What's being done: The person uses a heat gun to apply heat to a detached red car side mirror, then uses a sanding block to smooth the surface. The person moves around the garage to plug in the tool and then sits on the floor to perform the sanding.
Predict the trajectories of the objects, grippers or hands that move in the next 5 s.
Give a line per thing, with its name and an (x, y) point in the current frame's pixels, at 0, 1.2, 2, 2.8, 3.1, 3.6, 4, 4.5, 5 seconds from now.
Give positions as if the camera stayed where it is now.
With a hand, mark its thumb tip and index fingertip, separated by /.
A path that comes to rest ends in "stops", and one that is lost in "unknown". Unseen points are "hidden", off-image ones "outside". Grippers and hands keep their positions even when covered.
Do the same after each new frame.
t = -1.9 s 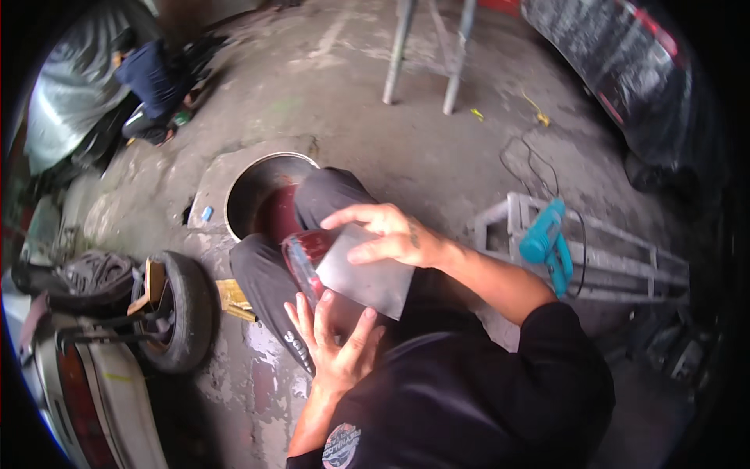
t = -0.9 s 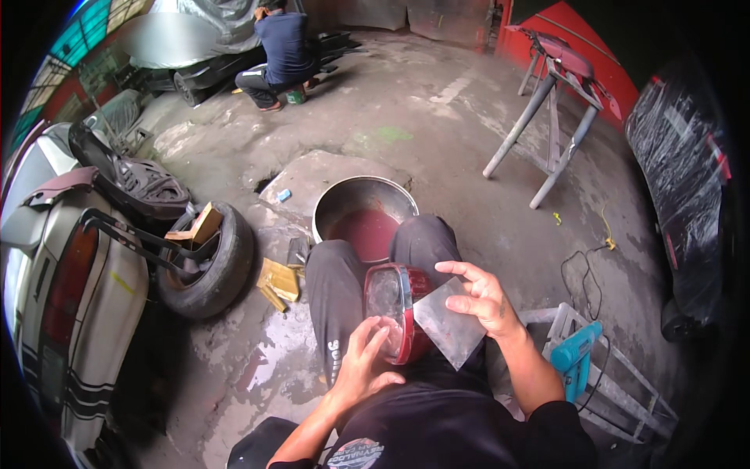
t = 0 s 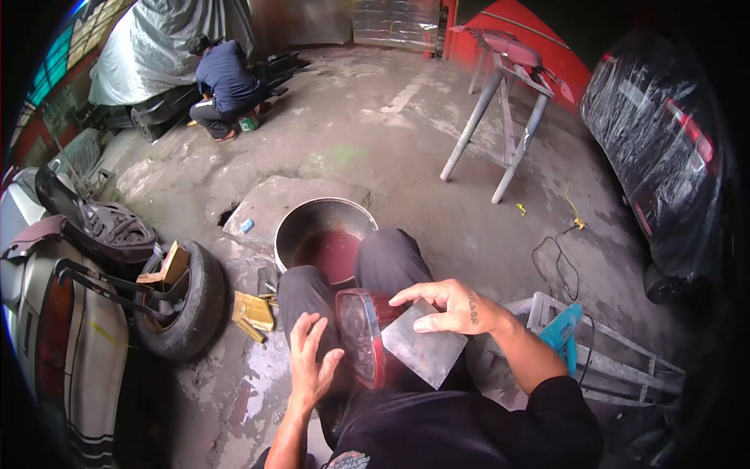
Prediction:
red car side mirror: (370, 337) (365, 339) (369, 341) (372, 338) (372, 330) (381, 311) (382, 324) (412, 336) (423, 319)
square metal scraper: (424, 344) (418, 347) (422, 342) (424, 345) (422, 343) (424, 335) (430, 330) (463, 335) (462, 327)
black bucket of reddish water: (326, 242) (321, 246) (319, 259) (319, 244) (315, 243) (291, 242) (324, 237) (317, 241) (317, 241)
left hand: (345, 354)/(325, 324) (280, 276)/(286, 276) (355, 377)/(316, 319) (274, 276)/(284, 273) (275, 272)/(280, 269) (245, 245)/(246, 244) (285, 238)/(265, 220) (399, 379)/(401, 333) (418, 380)/(420, 323)
right hand: (416, 333)/(395, 306) (406, 335)/(384, 309) (413, 326)/(396, 302) (414, 334)/(397, 310) (412, 337)/(394, 316) (406, 328)/(384, 307) (424, 316)/(409, 295) (460, 311)/(444, 292) (463, 305)/(454, 293)

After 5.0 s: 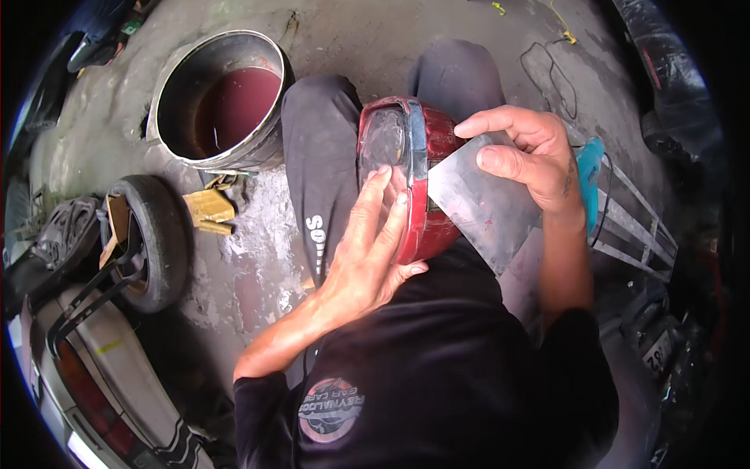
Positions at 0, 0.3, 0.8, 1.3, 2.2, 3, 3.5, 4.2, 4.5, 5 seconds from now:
red car side mirror: (410, 176) (413, 150) (428, 125) (422, 146) (426, 134) (423, 137) (426, 137) stops
square metal scraper: (485, 202) (482, 173) (489, 169) (482, 199) (431, 226) (511, 166) (531, 176) (526, 184) (510, 191) (500, 180)
left hand: (420, 267)/(409, 190) (431, 243)/(413, 138) (422, 149)/(421, 140) (425, 223)/(413, 164) (425, 263)/(422, 220) (450, 208)/(428, 106) unknown
right hand: (485, 162)/(462, 135) (479, 142)/(457, 120) (488, 135)/(476, 117) (490, 159)/(479, 131) (443, 223)/(450, 137) (518, 165)/(506, 164) (536, 170)/(530, 158) (522, 176)/(512, 156) (514, 185)/(501, 160) (507, 174)/(487, 151)

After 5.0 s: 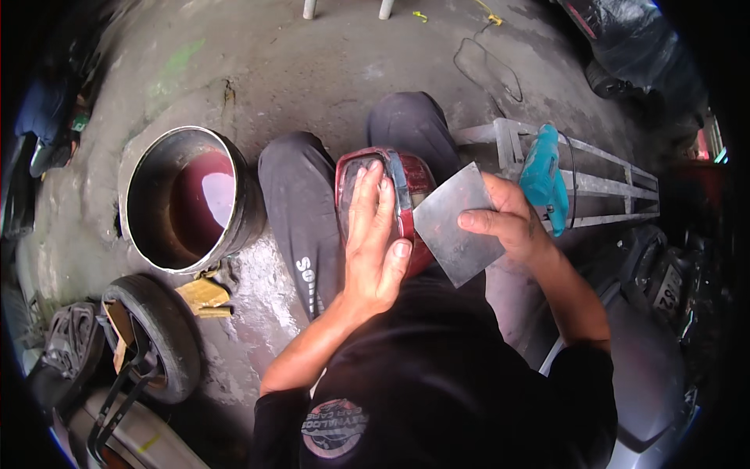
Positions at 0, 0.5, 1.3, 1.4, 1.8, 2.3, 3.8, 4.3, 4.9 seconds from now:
red car side mirror: (387, 205) (387, 196) (394, 202) (390, 202) (391, 196) (390, 191) hidden (381, 187) (378, 192)
square metal scraper: (463, 225) (459, 226) (492, 202) (474, 212) (479, 217) (481, 213) (445, 211) (447, 210) (442, 217)
left hand: (409, 242)/(388, 176) (404, 241)/(379, 178) (419, 245)/(386, 179) (414, 244)/(383, 180) (427, 240)/(397, 178) (435, 231)/(405, 170) unknown
right hand: (468, 219)/(444, 199) (467, 219)/(448, 197) (502, 197)/(481, 175) (478, 210)/(461, 188) (482, 215)/(465, 189) (484, 206)/(465, 187) (453, 209)/(425, 179) (452, 203)/(432, 179) (437, 215)/(428, 194)

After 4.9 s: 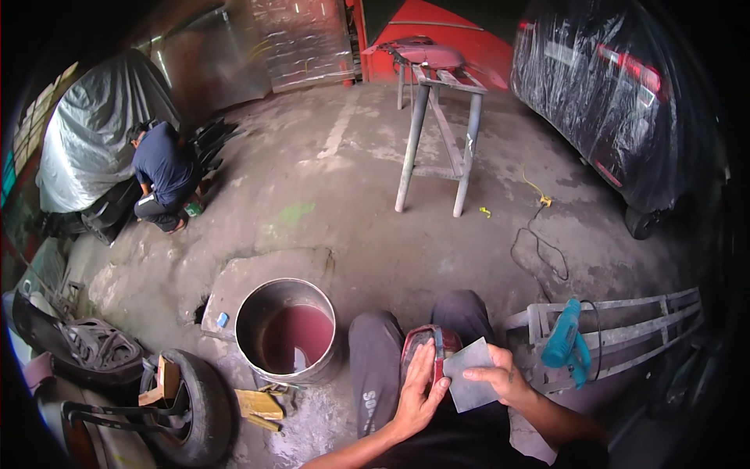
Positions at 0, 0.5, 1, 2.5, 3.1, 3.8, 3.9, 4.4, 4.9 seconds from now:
square metal scraper: (471, 375) (476, 373) (497, 364) (479, 374) (510, 354) (492, 373) (493, 373) (487, 373) (483, 368)
right hand: (468, 374)/(464, 361) (470, 375)/(461, 363) (496, 360)/(492, 351) (478, 370)/(468, 356) (510, 353)/(506, 340) (490, 370)/(485, 359) (491, 370)/(484, 359) (486, 369)/(480, 355) (480, 364)/(473, 347)

